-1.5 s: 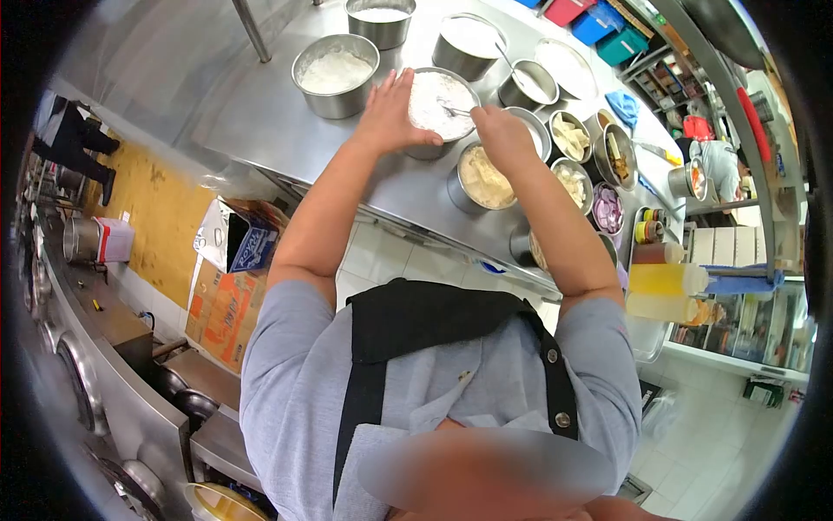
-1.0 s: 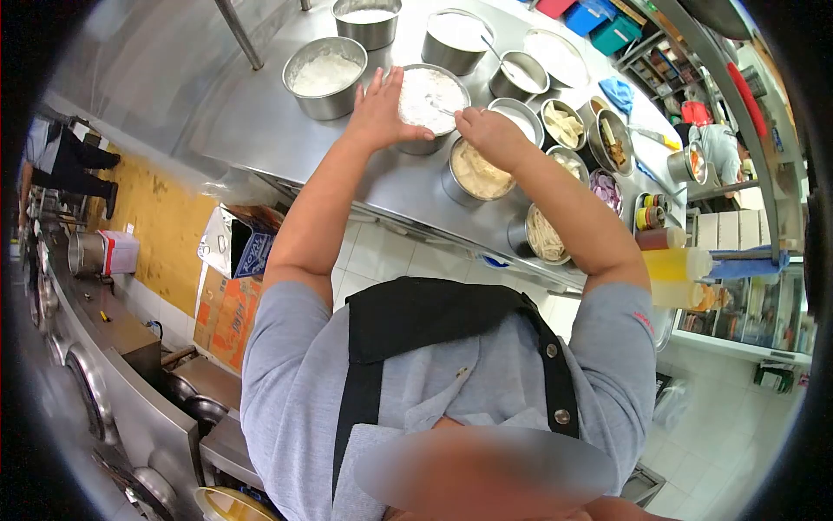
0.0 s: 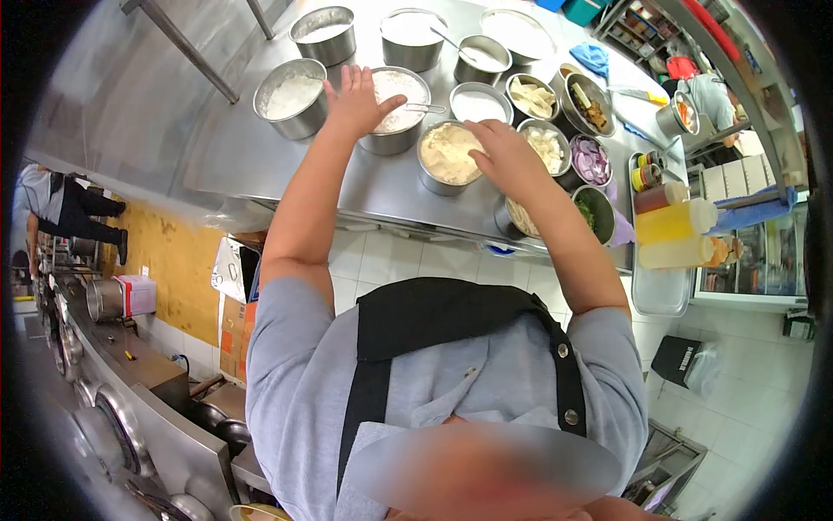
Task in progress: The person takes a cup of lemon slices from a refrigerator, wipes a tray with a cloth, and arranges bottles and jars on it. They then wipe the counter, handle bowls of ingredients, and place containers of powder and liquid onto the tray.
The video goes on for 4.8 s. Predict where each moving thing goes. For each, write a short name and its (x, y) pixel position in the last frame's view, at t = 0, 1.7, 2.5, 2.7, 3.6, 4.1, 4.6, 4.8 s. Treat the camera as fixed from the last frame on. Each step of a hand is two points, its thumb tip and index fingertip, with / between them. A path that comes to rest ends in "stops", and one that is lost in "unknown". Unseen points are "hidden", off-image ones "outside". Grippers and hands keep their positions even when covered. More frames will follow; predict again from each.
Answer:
metal tray with sauce bottles: (661, 247) (661, 247) (655, 262) (656, 266) (648, 282) (652, 293) (656, 309) (642, 315)
left hand: (405, 100)/(366, 66) (699, 337)/(690, 354) (624, 269)/(613, 258) (621, 271)/(609, 261) (621, 270)/(609, 269) (626, 279)/(617, 271) (643, 288)/(632, 281) (619, 293)/(606, 285)
right hand: (477, 155)/(470, 125) (671, 354)/(680, 348) (686, 280)/(687, 279) (683, 290)/(682, 288) (679, 301)/(673, 302) (678, 319)/(673, 317) (695, 334)/(692, 327) (694, 336)/(689, 330)

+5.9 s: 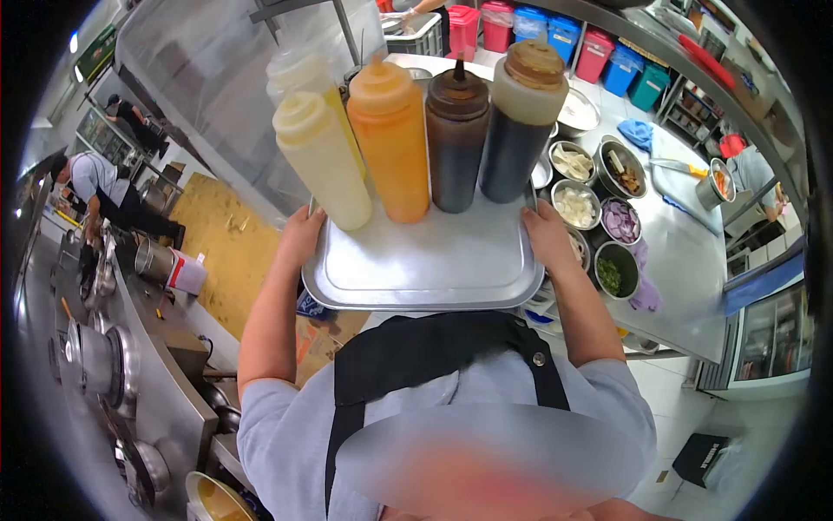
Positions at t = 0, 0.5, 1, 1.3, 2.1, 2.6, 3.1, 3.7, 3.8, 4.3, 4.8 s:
metal tray with sauce bottles: (423, 221) (389, 161) (385, 131) (401, 123) (407, 118) (416, 120) (415, 125) (414, 126) (413, 128) (418, 130) (426, 138)
left hand: (323, 208)/(323, 211) (314, 149)/(316, 151) (330, 119)/(333, 123) (344, 113)/(345, 118) (346, 105)/(347, 111) (359, 102)/(359, 109) (361, 106)/(357, 113) (358, 109)/(351, 116) (357, 110)/(353, 116) (351, 123)/(353, 131) (345, 140)/(356, 145)
right hand: (527, 210)/(521, 210) (471, 161)/(477, 170) (467, 137)/(474, 145) (475, 129)/(483, 138) (476, 121)/(483, 128) (487, 125)/(494, 134) (487, 131)/(493, 140) (487, 134)/(493, 143) (486, 135)/(492, 144) (461, 138)/(474, 140) (450, 218)/(450, 219)

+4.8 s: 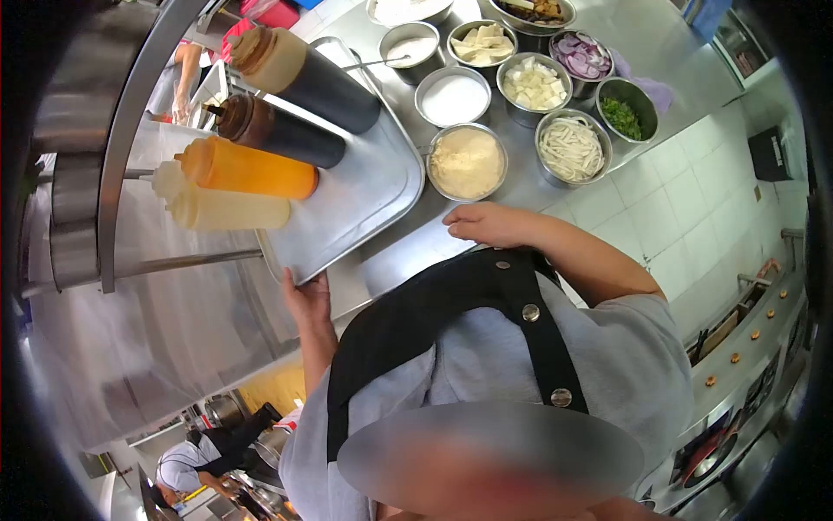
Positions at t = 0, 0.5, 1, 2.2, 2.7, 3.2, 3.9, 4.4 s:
metal tray with sauce bottles: (338, 176) (333, 180) (321, 200) stops
steel container of white granules: (453, 100) (453, 100) (453, 100) (451, 98) (457, 99) (406, 101) (277, 252) (281, 247)
steel container of yellow powder: (466, 163) (466, 163) (466, 163) (488, 168) (486, 166) (485, 165) (485, 175) (388, 206)
left hand: (285, 266)/(298, 254) (360, 221)/(372, 209) (391, 225)/(410, 215) (426, 93)/(418, 93) (420, 84)/(421, 78) (355, 97)/(355, 89) (250, 260)/(252, 257) (253, 256)/(250, 243)
right hand: (451, 233)/(447, 225) (427, 231)/(421, 189) (473, 184)/(459, 171) (530, 179)/(529, 139) (529, 191)/(532, 148) (525, 178)/(520, 152) (518, 183)/(515, 185) (429, 193)/(433, 193)

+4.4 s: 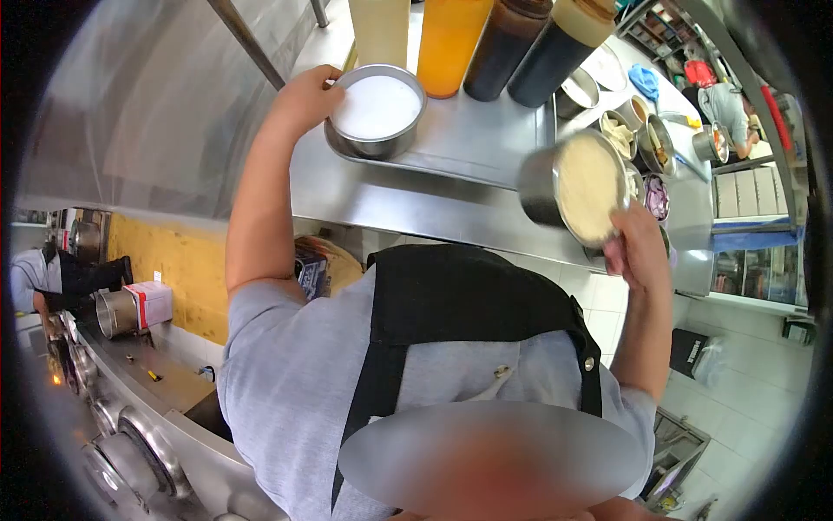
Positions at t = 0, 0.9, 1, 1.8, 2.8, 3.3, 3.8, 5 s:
metal tray with sauce bottles: (445, 115) (432, 129) (437, 119) (456, 105) stops
steel container of yellow powder: (579, 188) (465, 120) (465, 120) (472, 112) stops
steel container of white seasoning with spoon: (577, 91) (577, 91) (577, 91) (577, 91) (568, 123) (574, 166) (620, 161) (550, 117)
left hand: (339, 90)/(339, 78) (319, 120)/(351, 106) (320, 122)/(351, 106) (404, 48)/(378, 25) (315, 170)/(328, 163) (407, 171)/(416, 169) (469, 191)/(467, 203) (444, 142)/(449, 151)
right hand: (615, 209)/(601, 207) (526, 127)/(514, 130) (528, 121)/(515, 119) (556, 141)/(546, 129) (565, 141)/(565, 142) (573, 192)/(577, 189) (616, 203)/(621, 199) (561, 157)/(562, 149)

